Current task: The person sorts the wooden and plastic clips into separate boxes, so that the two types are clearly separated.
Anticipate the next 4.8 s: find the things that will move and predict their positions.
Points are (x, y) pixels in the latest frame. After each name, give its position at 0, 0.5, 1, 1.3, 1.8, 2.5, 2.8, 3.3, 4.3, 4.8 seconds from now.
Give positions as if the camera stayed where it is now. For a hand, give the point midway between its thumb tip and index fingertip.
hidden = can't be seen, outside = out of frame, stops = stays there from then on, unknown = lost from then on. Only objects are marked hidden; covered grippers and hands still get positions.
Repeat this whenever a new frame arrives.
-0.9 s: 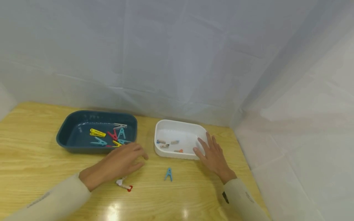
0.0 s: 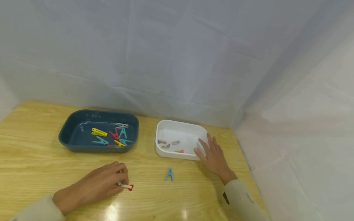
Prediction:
small wooden clip with red heart: (127, 187) (130, 187) (145, 171) (162, 157) (181, 144) (184, 149) stops
left hand: (123, 185) (126, 183) (140, 169) (155, 155) (173, 142) (174, 138) (170, 140) (164, 147) (129, 168) (121, 179)

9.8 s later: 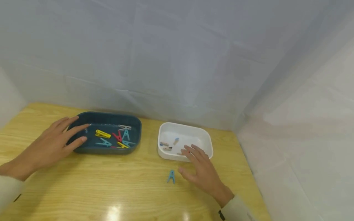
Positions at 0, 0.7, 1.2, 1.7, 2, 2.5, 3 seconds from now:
blue plastic clip: (171, 176) (171, 176) (172, 178) (170, 181) (167, 179) (155, 162) (138, 142)
left hand: (87, 131) (80, 134) (79, 135) unknown
right hand: (175, 158) (170, 169) (168, 171) (168, 177) (165, 175) (153, 161) (138, 142)

